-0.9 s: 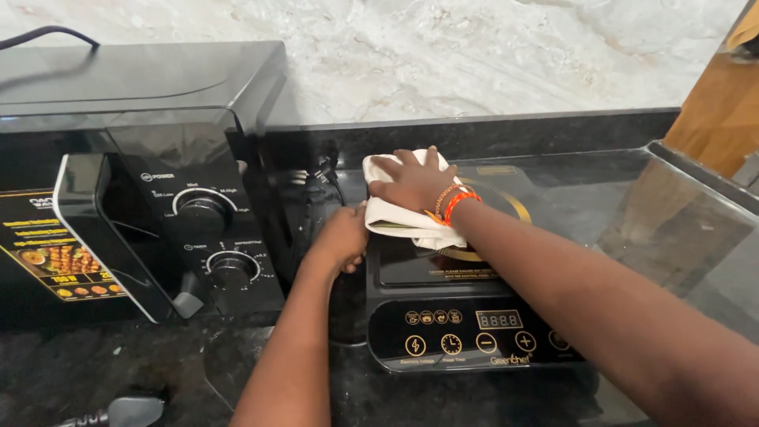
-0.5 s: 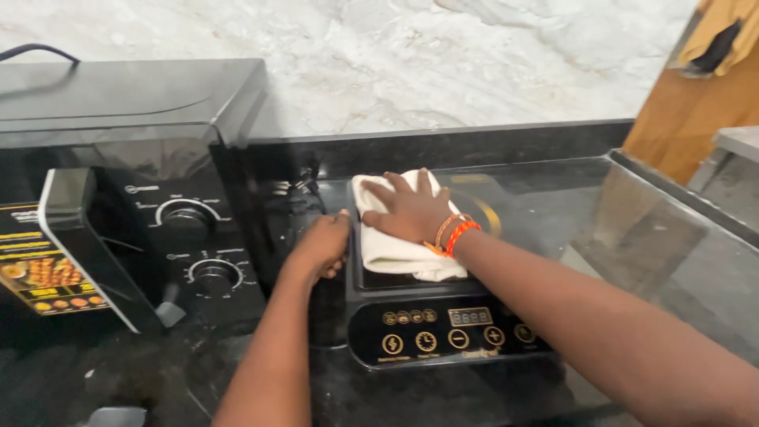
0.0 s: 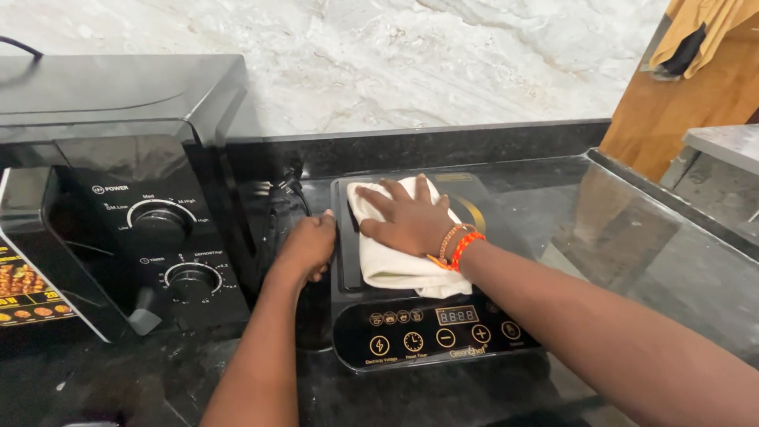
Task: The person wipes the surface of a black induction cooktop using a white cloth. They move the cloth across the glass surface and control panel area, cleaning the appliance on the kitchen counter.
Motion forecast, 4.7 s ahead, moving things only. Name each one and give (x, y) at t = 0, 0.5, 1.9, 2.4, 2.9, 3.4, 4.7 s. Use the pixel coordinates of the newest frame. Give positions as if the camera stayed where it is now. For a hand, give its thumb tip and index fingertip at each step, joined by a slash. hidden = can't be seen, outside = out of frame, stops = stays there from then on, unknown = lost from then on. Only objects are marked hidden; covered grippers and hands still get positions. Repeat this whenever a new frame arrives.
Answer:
folded white cloth: (406, 236) (389, 206) (389, 204) (402, 242) (391, 230) (380, 207) (380, 209)
right hand: (361, 231)/(358, 191) (348, 197)/(352, 166) (349, 197)/(351, 166) (355, 237)/(353, 194) (347, 221)/(345, 183) (340, 198)/(347, 167) (338, 202)/(344, 167)

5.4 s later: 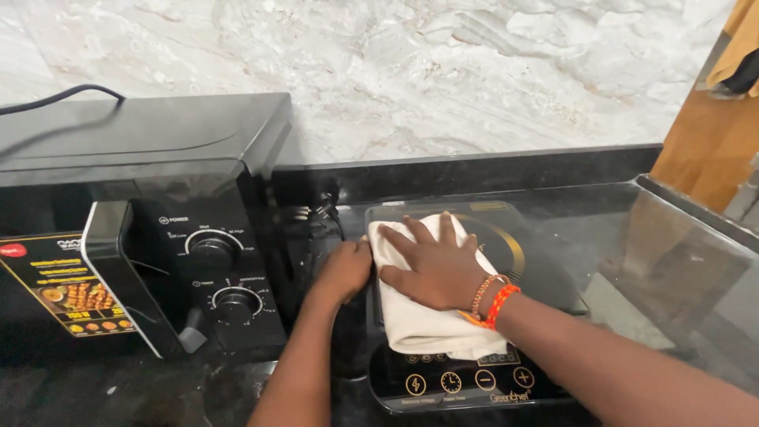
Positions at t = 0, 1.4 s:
folded white cloth: (431, 287) (430, 233)
right hand: (382, 276)/(383, 229) (392, 223)/(402, 194)

